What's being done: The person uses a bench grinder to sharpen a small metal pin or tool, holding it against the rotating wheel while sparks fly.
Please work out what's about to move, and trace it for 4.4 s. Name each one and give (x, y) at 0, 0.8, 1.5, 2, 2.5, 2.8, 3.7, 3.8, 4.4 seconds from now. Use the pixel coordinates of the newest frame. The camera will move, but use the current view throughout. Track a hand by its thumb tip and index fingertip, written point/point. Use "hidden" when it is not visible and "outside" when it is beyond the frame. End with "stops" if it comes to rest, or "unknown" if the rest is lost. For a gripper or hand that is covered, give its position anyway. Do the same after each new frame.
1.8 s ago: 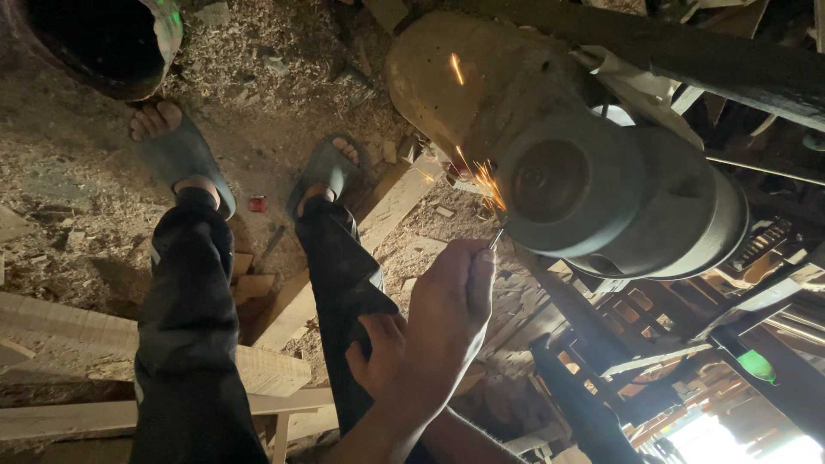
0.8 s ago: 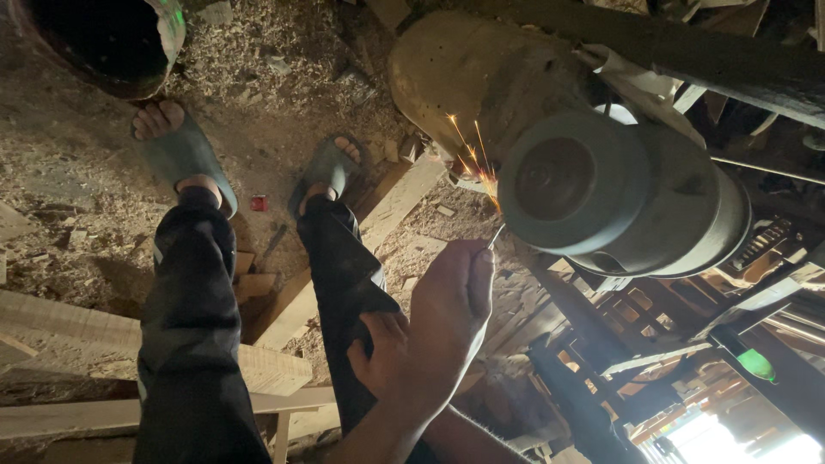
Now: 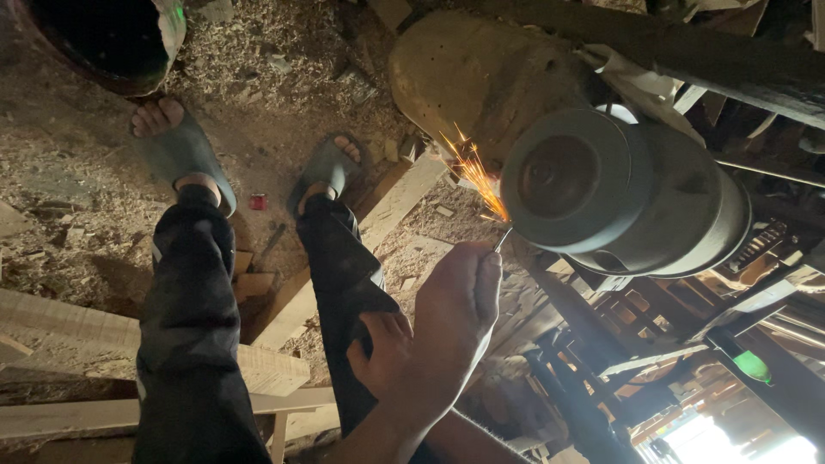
left hand: (494, 256)/(494, 258) (494, 254)/(484, 247) (495, 249)/(483, 245) (487, 253)/(483, 247) (491, 249)/(481, 245) (491, 255)/(486, 246) (483, 254)/(476, 243) (486, 254)/(477, 244) (490, 264)/(484, 260)

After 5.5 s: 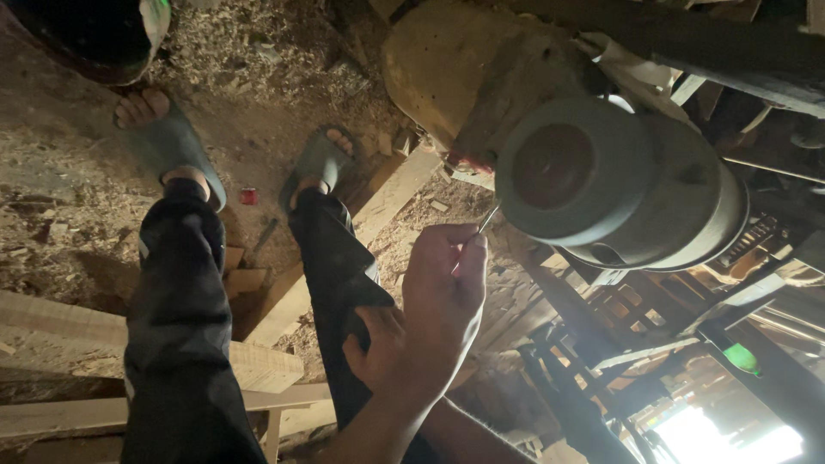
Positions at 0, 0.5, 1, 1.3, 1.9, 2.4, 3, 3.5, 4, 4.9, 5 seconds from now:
thin metal carving tool: (481, 228) (487, 232) (485, 248) (483, 253) (482, 242) (487, 243) (490, 241) (475, 245) (461, 248) (454, 243) (456, 242)
left hand: (478, 239)/(468, 230) (484, 245)/(477, 235) (475, 268)/(468, 256) (470, 263)/(472, 250) (477, 258)/(469, 241) (480, 255)/(477, 235) (483, 256)/(476, 242) (464, 272)/(458, 252) (458, 259)/(441, 242) (459, 250)/(442, 240) (459, 258)/(442, 247)

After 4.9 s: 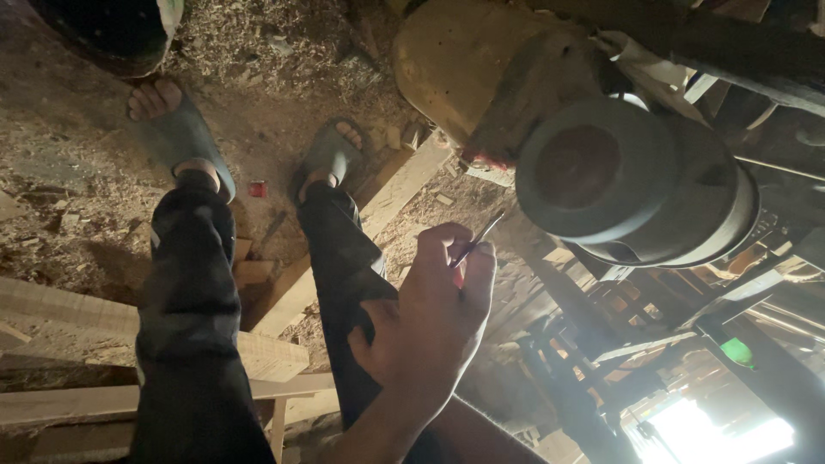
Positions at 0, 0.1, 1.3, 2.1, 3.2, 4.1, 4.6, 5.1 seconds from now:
thin metal carving tool: (476, 241) (477, 239) (515, 232) (512, 229) (510, 230) stops
left hand: (482, 248)/(463, 238) (481, 256)/(462, 245) (506, 237)/(505, 238) (505, 236)/(503, 237) (506, 242)/(500, 245) (510, 241)/(499, 241) (508, 240)/(499, 242) (498, 240)/(495, 229)

